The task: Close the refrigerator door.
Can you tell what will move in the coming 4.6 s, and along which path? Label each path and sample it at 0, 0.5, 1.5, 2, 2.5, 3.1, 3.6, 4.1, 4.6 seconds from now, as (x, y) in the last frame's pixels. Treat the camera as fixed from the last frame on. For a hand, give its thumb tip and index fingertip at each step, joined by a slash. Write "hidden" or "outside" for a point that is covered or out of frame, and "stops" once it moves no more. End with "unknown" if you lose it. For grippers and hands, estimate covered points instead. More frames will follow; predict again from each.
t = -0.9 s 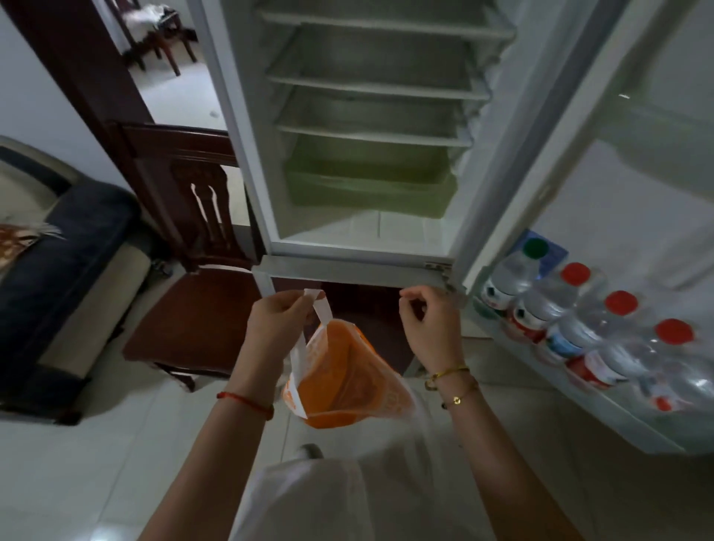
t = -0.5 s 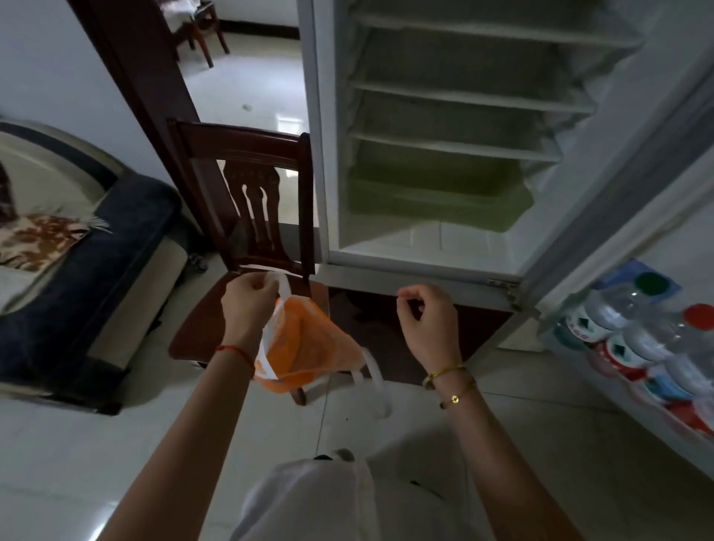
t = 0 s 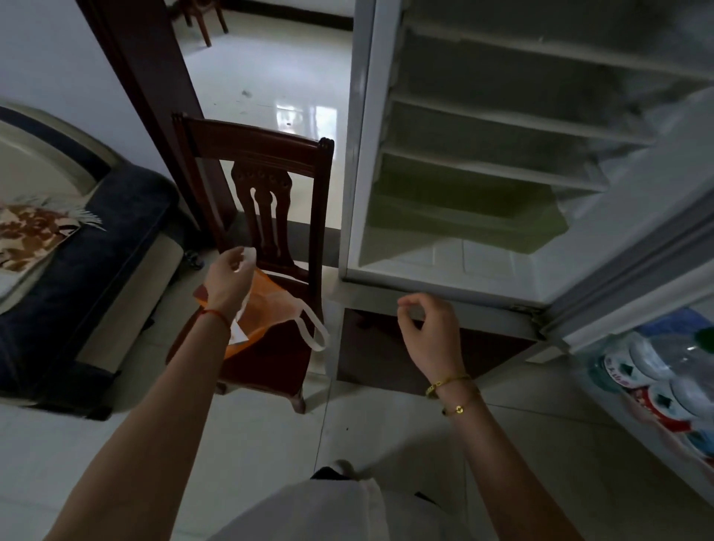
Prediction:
orange bag with white handles: (254, 309) (247, 292) stops
dark red upper refrigerator door: (664, 335) (664, 335) (664, 335) (664, 335) (664, 335) (664, 335) outside outside outside
left hand: (252, 259)/(244, 251) (282, 256)/(277, 239) (607, 406)/(620, 362) outside outside outside outside outside unknown
right hand: (401, 309)/(397, 306) (417, 296)/(417, 287) outside outside outside outside outside outside outside

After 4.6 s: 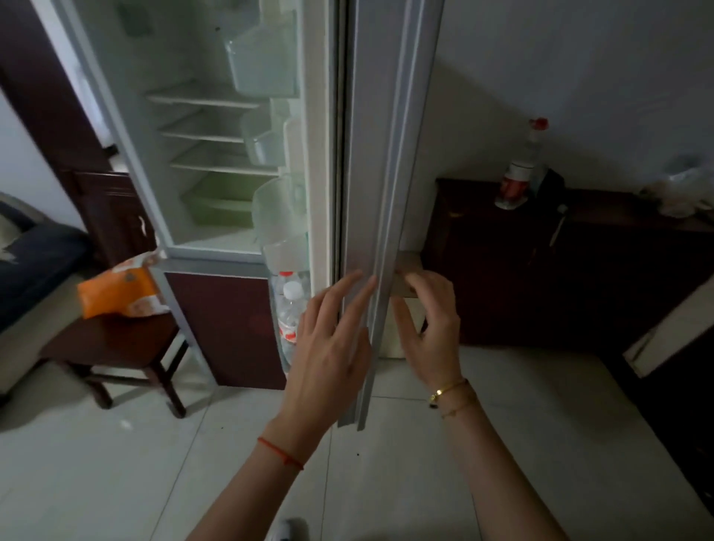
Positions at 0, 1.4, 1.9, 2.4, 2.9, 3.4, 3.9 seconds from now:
dark red upper refrigerator door: (346, 156) (196, 129) (195, 121) (206, 103) (226, 109) (237, 113) (235, 114)
left hand: (357, 329)/(367, 278) (35, 280)/outside (30, 225)/outside (58, 184)/(22, 139) (87, 168)/(61, 130) (92, 167)/(74, 131) (84, 168)/(70, 132)
right hand: (397, 296)/(400, 271) (72, 257)/(70, 212) (68, 211)/(53, 170) (82, 180)/(75, 145) (111, 170)/(106, 136) (131, 171)/(118, 132) (130, 170)/(119, 132)

